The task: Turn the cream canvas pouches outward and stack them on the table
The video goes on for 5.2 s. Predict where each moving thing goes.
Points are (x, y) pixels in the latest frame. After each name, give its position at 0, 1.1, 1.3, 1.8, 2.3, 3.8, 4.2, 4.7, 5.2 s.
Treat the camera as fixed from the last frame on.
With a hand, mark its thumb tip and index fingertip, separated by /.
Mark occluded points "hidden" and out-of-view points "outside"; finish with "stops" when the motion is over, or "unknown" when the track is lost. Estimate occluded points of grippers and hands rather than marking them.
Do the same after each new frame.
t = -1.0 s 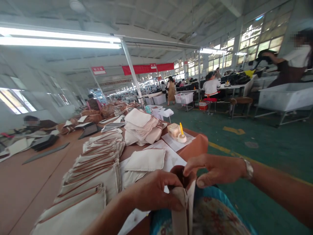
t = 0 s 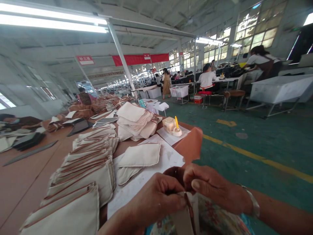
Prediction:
cream canvas pouch with brown lining: (186, 211) (178, 210) (178, 210) (174, 204) (172, 204) (171, 208) (175, 210) (177, 214) (179, 216)
left hand: (191, 205)/(189, 212) (185, 197)/(183, 204) (185, 199)/(181, 207) (176, 199)/(175, 202) (174, 196)/(174, 200) (167, 199)/(167, 206) (167, 197)/(165, 203) (168, 196)/(166, 202) (171, 199)/(170, 206)
right hand: (192, 188)/(192, 192) (189, 194)/(184, 195) (187, 192)/(183, 195) (187, 190)/(179, 186) (182, 194)/(179, 196) (179, 188)/(180, 191) (175, 190)/(175, 189) (172, 195)/(174, 194) (176, 194)/(174, 195)

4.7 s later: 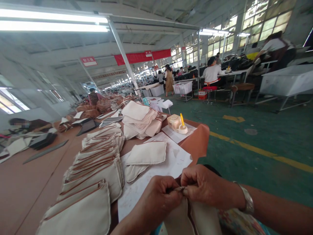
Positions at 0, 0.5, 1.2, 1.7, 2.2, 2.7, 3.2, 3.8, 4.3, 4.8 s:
cream canvas pouch with brown lining: (190, 213) (192, 215) (200, 224) (202, 223) (204, 222) (200, 222) (201, 220) (205, 224) (201, 230) (201, 229)
left hand: (179, 194)/(177, 201) (183, 197)/(182, 204) (192, 212)/(191, 218) (195, 208)/(192, 216) (191, 230)/(185, 205) (177, 200)/(182, 207) (179, 199)/(183, 204) (177, 218)/(184, 220) (192, 210)/(181, 222) (189, 203)/(188, 217)
right hand: (183, 193)/(185, 193) (187, 192)/(185, 194) (206, 200)/(192, 193) (202, 210)/(208, 211) (205, 208)/(206, 209) (197, 200)/(205, 206) (195, 198)/(187, 201) (203, 198)/(203, 207) (206, 210)/(203, 214) (205, 210)/(206, 215)

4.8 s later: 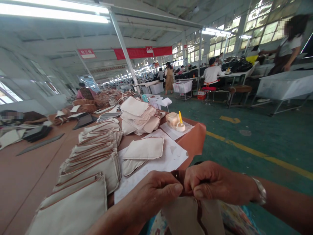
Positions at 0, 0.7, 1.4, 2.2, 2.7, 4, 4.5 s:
cream canvas pouch with brown lining: (193, 212) (196, 212) (203, 214) (197, 209) (194, 204) (197, 209) (190, 210)
left hand: (183, 190)/(181, 203) (187, 202)/(183, 206) (192, 199)/(189, 206) (189, 201)/(186, 202) (179, 202)/(183, 196) (174, 190)/(180, 196) (180, 191)/(178, 196)
right hand: (197, 196)/(198, 201) (200, 200)/(203, 203) (202, 197)/(207, 201) (202, 202)/(201, 202) (193, 184)/(198, 194) (185, 202)/(182, 196) (194, 203)/(192, 200)

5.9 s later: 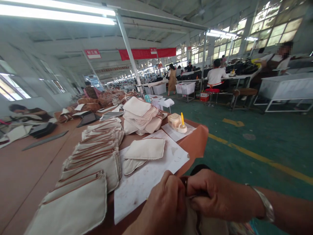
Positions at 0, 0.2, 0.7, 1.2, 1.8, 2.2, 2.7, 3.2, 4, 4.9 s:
cream canvas pouch with brown lining: (198, 219) (196, 213) (201, 214) (199, 215) (199, 217) (200, 217) (201, 217) (196, 224) (198, 218) (196, 225)
left hand: (178, 191)/(181, 200) (180, 187)/(182, 191) (174, 201)/(183, 204) (180, 188)/(184, 198) (187, 203)/(190, 209) (184, 202)/(187, 207) (191, 200)/(186, 202) (194, 207)/(190, 209) (189, 206)/(188, 208) (190, 208)/(193, 218)
right hand: (195, 207)/(197, 211) (191, 193)/(203, 203) (188, 195)/(194, 203) (195, 200)/(199, 203) (194, 200)/(196, 204) (194, 195)/(198, 203) (190, 193)/(190, 197) (197, 209)/(194, 207) (193, 203)/(192, 201) (199, 210)/(200, 209)

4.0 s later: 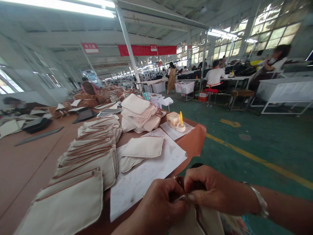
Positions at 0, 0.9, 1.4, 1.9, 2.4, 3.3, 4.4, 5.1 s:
cream canvas pouch with brown lining: (196, 217) (194, 223) (203, 215) (199, 217) (193, 211) (192, 214) (189, 208) (187, 193)
left hand: (187, 204)/(186, 207) (189, 207)/(191, 216) (181, 205)/(187, 211) (183, 208)/(184, 207) (177, 204)/(180, 207) (185, 212)/(181, 211) (176, 201)/(179, 201) (182, 190)/(179, 194)
right hand: (192, 202)/(191, 200) (196, 209)/(197, 208) (196, 189)/(200, 203) (198, 200)/(198, 202) (201, 200)/(202, 203) (193, 207)/(197, 211) (187, 196)/(187, 194) (181, 177)/(184, 187)

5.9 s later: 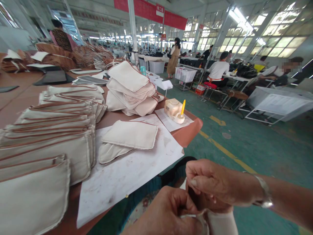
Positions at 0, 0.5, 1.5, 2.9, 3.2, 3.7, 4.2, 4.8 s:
cream canvas pouch with brown lining: (211, 217) (199, 213) (195, 210) (196, 218) (193, 217) (201, 224) (206, 230) outside
left hand: (199, 226)/(191, 222) (182, 208)/(184, 213) (181, 201)/(185, 207) (174, 195)/(179, 207) (160, 182)/(163, 191) (194, 212)/(191, 219) (201, 214)/(196, 222) outside
right hand: (190, 185)/(197, 191) (196, 204)/(200, 212) (192, 196)/(196, 212) (190, 202)/(193, 216) (198, 212)/(209, 230) (202, 207)/(205, 220) (206, 213)/(211, 225) (200, 215)/(202, 218)

